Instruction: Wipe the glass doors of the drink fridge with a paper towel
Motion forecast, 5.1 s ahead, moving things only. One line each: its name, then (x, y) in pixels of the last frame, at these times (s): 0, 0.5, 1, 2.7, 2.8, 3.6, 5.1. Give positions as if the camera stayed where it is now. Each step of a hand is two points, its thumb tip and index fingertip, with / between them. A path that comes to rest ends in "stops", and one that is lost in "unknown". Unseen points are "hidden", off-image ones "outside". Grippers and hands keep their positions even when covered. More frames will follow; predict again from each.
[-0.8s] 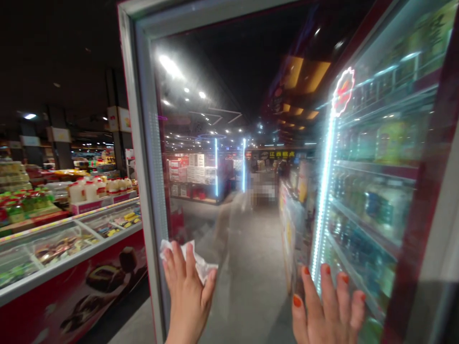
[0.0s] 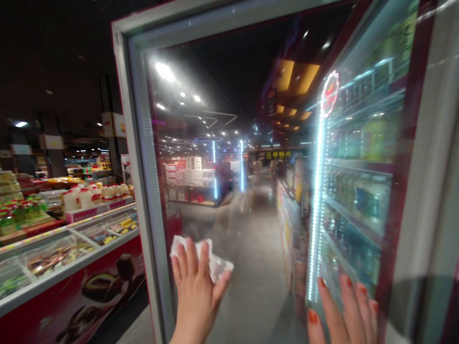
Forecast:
white paper towel: (201, 259) (208, 231) (242, 223) (189, 240) (233, 239) (277, 250) (322, 265)
glass fridge door: (258, 205) (256, 199) (250, 198) (263, 206) (265, 207) hidden (261, 205)
left hand: (227, 261)/(210, 238) (244, 254)/(226, 228) (263, 250)/(260, 224) (218, 251)/(200, 229) (252, 260)/(239, 234) (289, 281)/(276, 258) (218, 268)/(209, 252)
right hand: (307, 299)/(317, 280) (308, 296)/(328, 283) stops

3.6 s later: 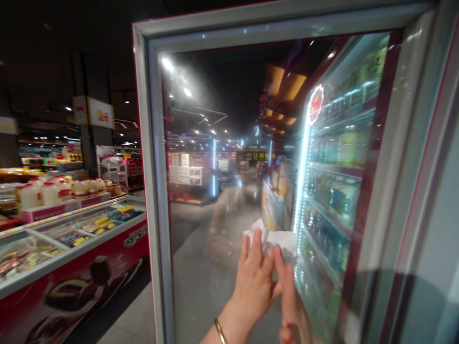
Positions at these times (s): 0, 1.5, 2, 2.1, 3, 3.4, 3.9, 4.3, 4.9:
white paper towel: (271, 243) (309, 253) (315, 198) (272, 213) (207, 237) (283, 235) (261, 286) (282, 280) (301, 318)
glass fridge door: hidden (256, 203) (265, 196) (263, 196) (267, 200) (264, 202) (248, 193) (252, 191) (247, 193)
left hand: (280, 271)/(272, 249) (214, 264)/(208, 248) (216, 266)/(208, 249) (216, 266)/(208, 248) (206, 287)/(180, 278) (210, 273)/(202, 256) (208, 274)/(198, 258) stops

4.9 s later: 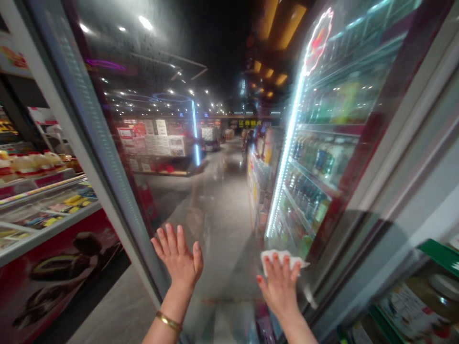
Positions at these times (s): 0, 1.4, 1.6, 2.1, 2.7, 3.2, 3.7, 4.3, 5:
white paper towel: (283, 264) (338, 179) (247, 222) (222, 221) (204, 175) (287, 185) (278, 216) (268, 246) (285, 190)
glass fridge door: (233, 158) (249, 162) (252, 163) (253, 164) (254, 167) (257, 164) (241, 161) (236, 159) (247, 172)
left hand: (196, 240)/(179, 229) (197, 239)/(184, 229) (198, 239)/(185, 229) (189, 253)/(168, 242) (188, 277)/(163, 267) (189, 262)/(172, 251) (202, 250)/(191, 239) (203, 249)/(192, 240) (206, 247)/(193, 239)
right hand: (259, 270)/(261, 256) (285, 203)/(307, 179) (234, 232)/(228, 211) (206, 236)/(193, 218) (181, 216)/(161, 199) (245, 217)/(243, 197) unknown

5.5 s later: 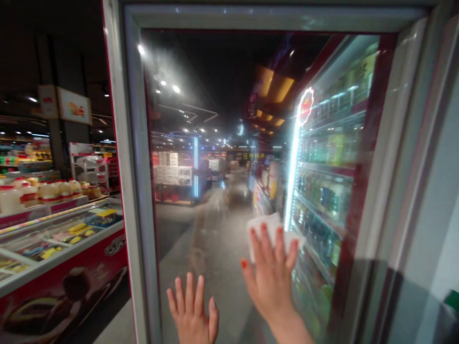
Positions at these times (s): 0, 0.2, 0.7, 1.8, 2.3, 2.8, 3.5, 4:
white paper towel: (273, 237) (274, 273) (307, 295) (356, 262) (331, 275) (296, 318) (348, 256) (321, 276)
glass fridge door: (251, 210) (249, 203) (246, 202) (246, 202) (243, 199) (241, 195) (254, 203) (237, 196)
left hand: (210, 294)/(201, 280) (209, 297)/(201, 281) (200, 328)/(192, 311) outside unknown
right hand: (253, 257)/(259, 233) (250, 289)/(246, 266) (287, 309)/(290, 288) (325, 291)/(342, 260) (307, 305)/(324, 272) (280, 340)/(293, 312) (300, 292)/(319, 261) (288, 303)/(305, 273)

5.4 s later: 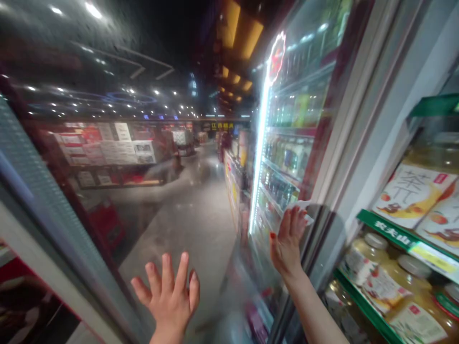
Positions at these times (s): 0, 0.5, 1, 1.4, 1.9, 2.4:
white paper towel: (298, 214) (302, 197) (286, 192) (292, 194) (263, 210) (246, 226)
glass fridge door: (190, 158) (201, 167) (210, 172) (218, 171) (220, 169) (222, 171)
right hand: (265, 231)/(283, 213) (275, 215)/(295, 196) (252, 214)/(269, 190) (261, 213)/(281, 193) (238, 232)/(247, 210) (228, 245)/(231, 224)

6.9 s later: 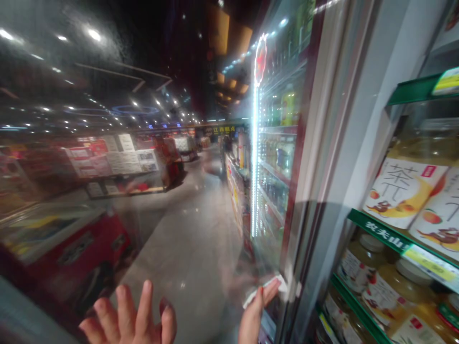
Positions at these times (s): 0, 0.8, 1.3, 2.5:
white paper towel: (265, 290) (287, 178) (262, 164) (95, 156)
glass fridge door: (172, 167) (168, 166) (199, 177) hidden
left hand: (167, 296)/(146, 286) (156, 275)/(143, 265) (164, 267)/(149, 254) unknown
right hand: (230, 288)/(237, 266) (252, 213)/(265, 186) (229, 206)/(235, 175) (98, 235)/(46, 206)

